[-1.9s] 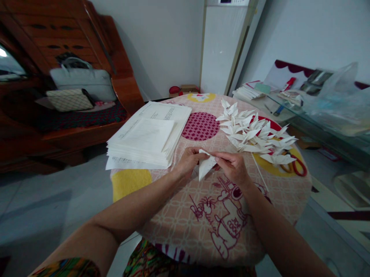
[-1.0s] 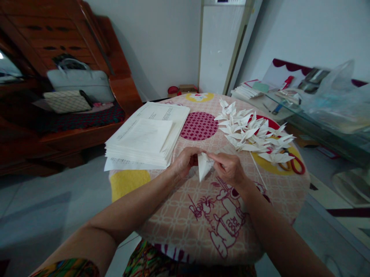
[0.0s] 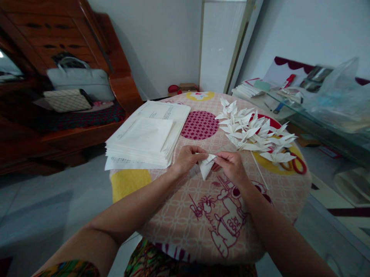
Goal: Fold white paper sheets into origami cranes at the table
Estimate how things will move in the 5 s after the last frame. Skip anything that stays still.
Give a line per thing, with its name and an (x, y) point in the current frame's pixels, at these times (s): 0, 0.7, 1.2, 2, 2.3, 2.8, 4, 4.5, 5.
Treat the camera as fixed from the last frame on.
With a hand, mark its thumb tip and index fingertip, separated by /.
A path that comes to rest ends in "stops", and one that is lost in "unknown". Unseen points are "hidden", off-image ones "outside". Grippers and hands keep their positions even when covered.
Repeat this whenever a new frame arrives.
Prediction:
partly folded white origami paper: (206, 165) (206, 166) (208, 169) (208, 166) (210, 167) (211, 169) (214, 166) (213, 166) (210, 158)
left hand: (209, 155)/(207, 157) (210, 155)/(207, 157) (212, 157)/(210, 159) (210, 152)/(206, 158) (212, 153)/(205, 160) (214, 155)/(206, 163) (214, 154)/(208, 164) (213, 155)/(211, 161) (207, 151)/(207, 150)
right hand: (213, 158)/(209, 161) (212, 155)/(212, 163) (212, 156)/(215, 164) (213, 156)/(215, 160) (215, 156)/(218, 161) (214, 156)/(217, 162) (216, 153)/(221, 163) (215, 152)/(222, 162) (215, 152)/(216, 161)

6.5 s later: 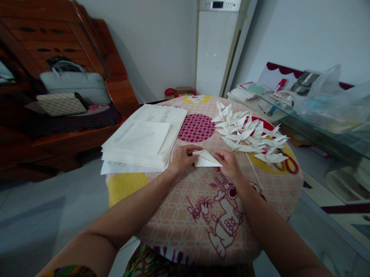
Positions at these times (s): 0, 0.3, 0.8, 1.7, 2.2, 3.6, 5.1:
left hand: (197, 158)/(202, 149) (194, 155)/(199, 147) (195, 156)/(200, 148) (194, 155)/(199, 148) (193, 154)/(198, 146) (195, 166)/(199, 162) (198, 158)/(198, 160)
right hand: (212, 154)/(213, 161) (213, 153)/(213, 155) (208, 160)/(209, 156) (212, 157)/(208, 154) (214, 160)/(210, 153) (207, 170)/(208, 167) (205, 160)/(207, 156)

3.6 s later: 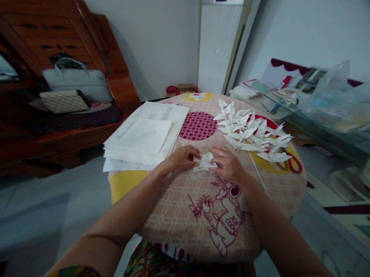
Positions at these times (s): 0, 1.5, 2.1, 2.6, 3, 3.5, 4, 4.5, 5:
partly folded white origami paper: (205, 162) (203, 161) (201, 156) stops
left hand: (197, 165)/(200, 160) (200, 156)/(200, 158) (198, 155)/(195, 156) (195, 152)/(194, 154) (194, 154)/(194, 155) (195, 154)/(195, 156) (193, 151)/(193, 152) (197, 150)/(196, 147) (195, 149)/(195, 144)
right hand: (209, 169)/(210, 166) (207, 158)/(208, 154) (209, 164)/(207, 170) (200, 168)/(202, 169) (194, 170)/(195, 171) (194, 169)/(194, 171) (198, 167)/(199, 169) (201, 168)/(200, 171) (197, 167)/(200, 161)

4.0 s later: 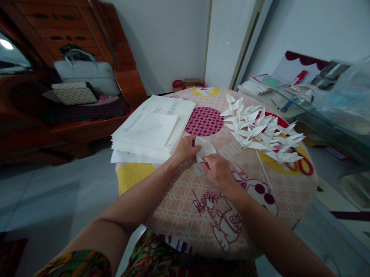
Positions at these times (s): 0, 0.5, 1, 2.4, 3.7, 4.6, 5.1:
left hand: (198, 147)/(198, 148) (202, 146)/(201, 142) (200, 145)/(200, 140) (197, 140)/(199, 139) (195, 142)/(199, 139) (198, 157)/(203, 158) (204, 163)/(209, 160)
right hand: (203, 163)/(203, 165) (205, 164)/(205, 167) (202, 163)/(204, 157) (205, 165)/(202, 163) (206, 165)/(204, 166) (209, 166)/(208, 170) (214, 156)/(212, 155)

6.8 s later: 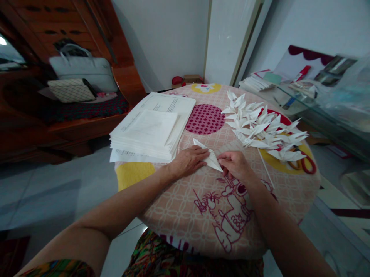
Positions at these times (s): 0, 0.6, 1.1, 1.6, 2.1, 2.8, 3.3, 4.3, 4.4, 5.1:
left hand: (206, 163)/(210, 155) (206, 163)/(211, 155) (212, 164)/(212, 157) (215, 164)/(214, 160) (197, 148)/(196, 144) (195, 149)/(199, 148) (195, 148)/(198, 150) (195, 145)/(196, 147) (196, 144)/(195, 148) (198, 149)/(193, 152)
right hand: (220, 161)/(215, 161) (214, 159)/(216, 163) (221, 162)/(223, 162) (223, 151)/(220, 152) (210, 156)/(209, 154) (210, 157)/(207, 150) (210, 157)/(207, 150) (211, 159)/(204, 153) stops

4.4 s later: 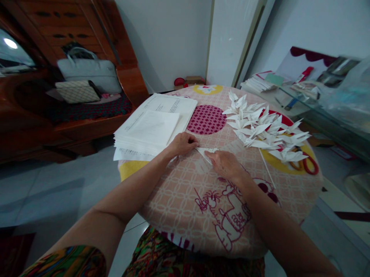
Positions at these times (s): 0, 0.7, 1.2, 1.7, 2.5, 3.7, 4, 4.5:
partly folded white origami paper: (206, 154) (207, 154) (207, 154) (207, 154) (208, 153) (214, 156) (215, 157) (219, 158)
left hand: (197, 144)/(196, 147) (200, 148)/(194, 152) (194, 144)/(197, 144) (197, 150)/(202, 150) (207, 158)/(204, 149) (210, 158)/(213, 153) stops
right hand: (212, 159)/(205, 154) (212, 158)/(206, 152) (212, 158)/(205, 153) (212, 158)/(206, 153) (212, 160)/(207, 156) (214, 160)/(214, 153) (218, 162)/(217, 158) (236, 168)/(232, 170)

